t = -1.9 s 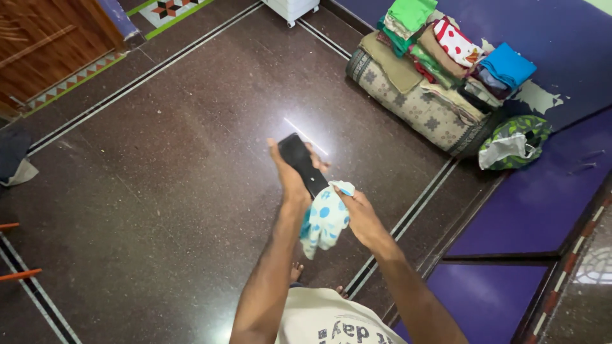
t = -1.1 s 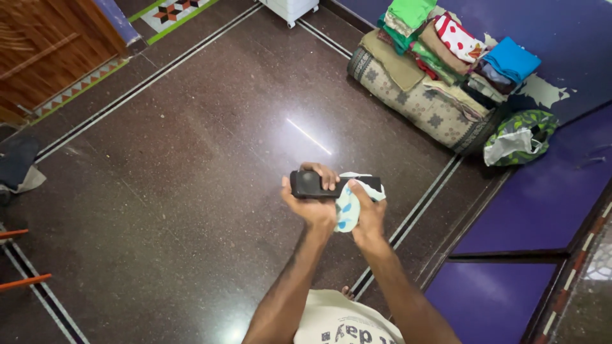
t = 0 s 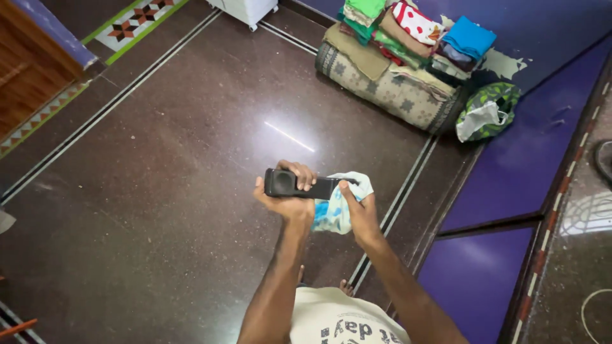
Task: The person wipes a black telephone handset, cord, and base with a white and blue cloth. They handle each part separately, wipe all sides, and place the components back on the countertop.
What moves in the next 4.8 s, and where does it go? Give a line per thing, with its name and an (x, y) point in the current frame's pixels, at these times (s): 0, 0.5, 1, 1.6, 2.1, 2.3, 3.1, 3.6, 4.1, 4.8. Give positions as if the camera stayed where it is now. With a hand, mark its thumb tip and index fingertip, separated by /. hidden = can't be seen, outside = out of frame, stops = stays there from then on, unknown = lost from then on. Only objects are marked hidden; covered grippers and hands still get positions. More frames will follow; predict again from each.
black telephone handset: (306, 185) (311, 179) (308, 182) (312, 175) (286, 186) (294, 186) (290, 174) (311, 187) (290, 172) (307, 183)
white and blue cloth: (340, 204) (349, 207) (348, 212) (343, 208) (344, 210) (327, 226) (331, 215) (337, 221) (331, 230) (338, 221)
left hand: (256, 180)/(292, 176) (265, 178)/(304, 164) (260, 180)/(304, 169) (264, 174)/(312, 170) (248, 176)/(278, 172) (254, 173)/(289, 177) (247, 173)/(283, 163) (299, 163)/(310, 167) (287, 155)/(290, 159) (298, 160)/(305, 163)
right hand: (341, 185)/(339, 179) (343, 200)/(347, 188) (335, 203)/(339, 189) (334, 202)/(342, 184) (356, 205)/(351, 196) (350, 201)/(326, 194) (311, 246)/(312, 225) (309, 249)/(321, 227) (334, 251)/(331, 220) (333, 221)/(335, 217)

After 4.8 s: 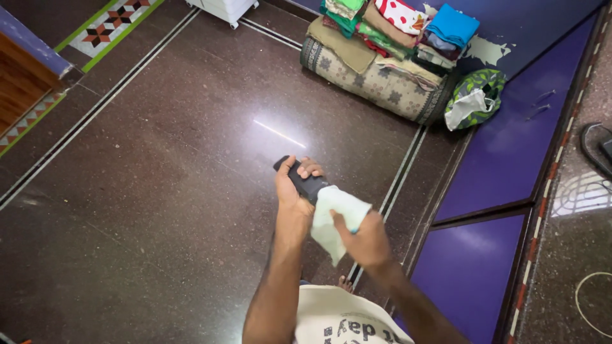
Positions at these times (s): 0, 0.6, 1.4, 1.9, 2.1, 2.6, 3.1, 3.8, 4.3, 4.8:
black telephone handset: (304, 181) (312, 179) (306, 174) (302, 171) (302, 171) (309, 170) (325, 162) (399, 168) (424, 186) (475, 219)
white and blue cloth: (337, 218) (352, 199) (345, 195) (353, 199) (354, 193) (354, 189) (360, 193) (369, 198) (378, 230) (439, 270)
left hand: (294, 158)/(301, 161) (299, 158)/(306, 162) (292, 157)/(301, 162) (287, 155)/(299, 160) (288, 157)/(300, 160) (297, 154)/(308, 158) (318, 140)/(332, 156) (410, 221)/(421, 225) (415, 245)/(429, 245) (475, 225)/(468, 217)
right hand: (332, 218)/(333, 213) (325, 228)/(333, 199) (324, 219)/(337, 182) (323, 222)/(345, 187) (332, 211)/(352, 179) (335, 204)/(358, 170) (334, 201)/(352, 184) (378, 196)/(387, 190) (398, 212)/(407, 208) (446, 246)/(452, 243)

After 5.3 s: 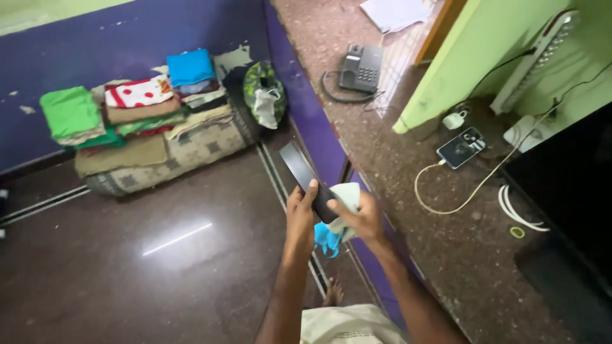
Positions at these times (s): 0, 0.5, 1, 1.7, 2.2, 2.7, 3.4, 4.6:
black telephone handset: (309, 182) (328, 107) (322, 36) (334, 30) (336, 22) (329, 8) stops
white and blue cloth: (337, 218) (404, 125) (381, 126) (386, 116) (376, 97) (378, 88) (380, 89) (373, 94)
black coiled telephone cord: (337, 98) (337, 98) (337, 98) (337, 98) (337, 98) (337, 98) (340, 99) (312, 85)
left hand: (313, 182)/(319, 184) (331, 118)/(327, 116) (327, 57)/(325, 56) (335, 46)/(331, 40) (336, 41)/(330, 33) (344, 55)/(345, 55) (343, 75)/(339, 77) (296, 56)/(299, 60)
right hand: (330, 207)/(332, 198) (417, 110)/(431, 95) (379, 103)/(382, 99) (360, 102)/(361, 97) (357, 80)/(360, 73) (346, 61)/(376, 59) (343, 64)/(377, 60) (368, 82)/(379, 76)

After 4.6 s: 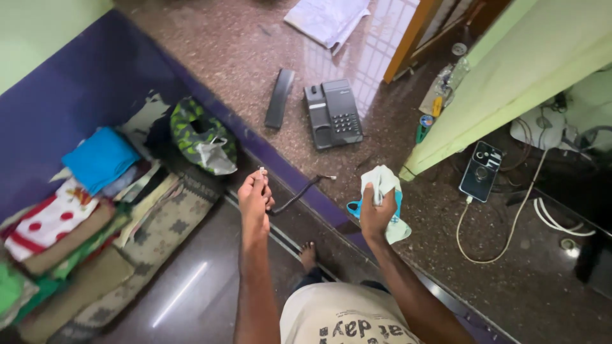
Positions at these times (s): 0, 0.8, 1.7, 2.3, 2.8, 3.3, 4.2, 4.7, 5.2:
white and blue cloth: (382, 201) outside outside outside outside outside outside outside outside
black coiled telephone cord: (295, 198) outside outside outside outside outside outside outside outside
left hand: (259, 174)/(265, 176) outside outside outside outside outside outside outside outside
right hand: (370, 185)/(380, 171) outside outside outside outside outside outside outside outside

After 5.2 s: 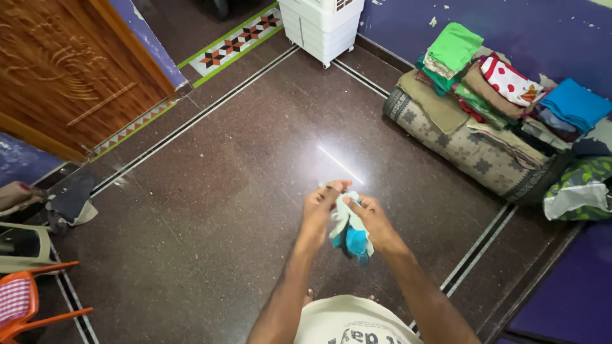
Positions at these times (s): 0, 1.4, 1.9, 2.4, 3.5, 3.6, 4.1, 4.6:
white and blue cloth: (351, 226) (354, 235) (351, 238) (348, 240) (356, 248) (357, 248) (367, 237) (357, 240)
black coiled telephone cord: (344, 227) (345, 233) (340, 219) (345, 230) (339, 217) (339, 216) (363, 226) (351, 210)
left hand: (333, 183)/(343, 183) (341, 208)/(349, 203) (327, 194)/(330, 196) (320, 189)/(320, 189) (314, 178)/(312, 182) (316, 177)/(312, 180) (350, 203)/(368, 204) (336, 181)/(344, 186)
right hand: (344, 201)/(336, 208) (355, 204)/(344, 212) (345, 212)/(337, 225) (346, 213)/(337, 223) (352, 224)/(345, 236) (352, 225)/(344, 236) (367, 211)/(356, 218) (359, 209)/(350, 220)

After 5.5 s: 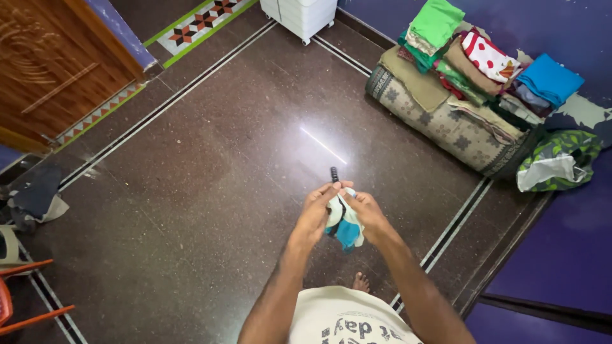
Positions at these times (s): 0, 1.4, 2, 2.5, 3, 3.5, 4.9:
white and blue cloth: (345, 220) (344, 228) (331, 237) (348, 224) (339, 228) (336, 238) (336, 226)
black coiled telephone cord: (341, 205) (339, 211) (319, 203) (344, 215) (327, 199) (306, 203) (314, 190)
left hand: (336, 185)/(347, 186) (317, 186)/(340, 190) (292, 166)/(300, 171) (332, 191)/(350, 194) (322, 185)/(326, 186) (274, 164)/(277, 165) (294, 162)/(306, 171)
right hand: (344, 192)/(334, 202) (342, 202)/(333, 208) (332, 212)/(325, 222) (345, 201)/(338, 210) (334, 206)/(327, 216) (326, 220)/(322, 231) (329, 205)/(322, 214)

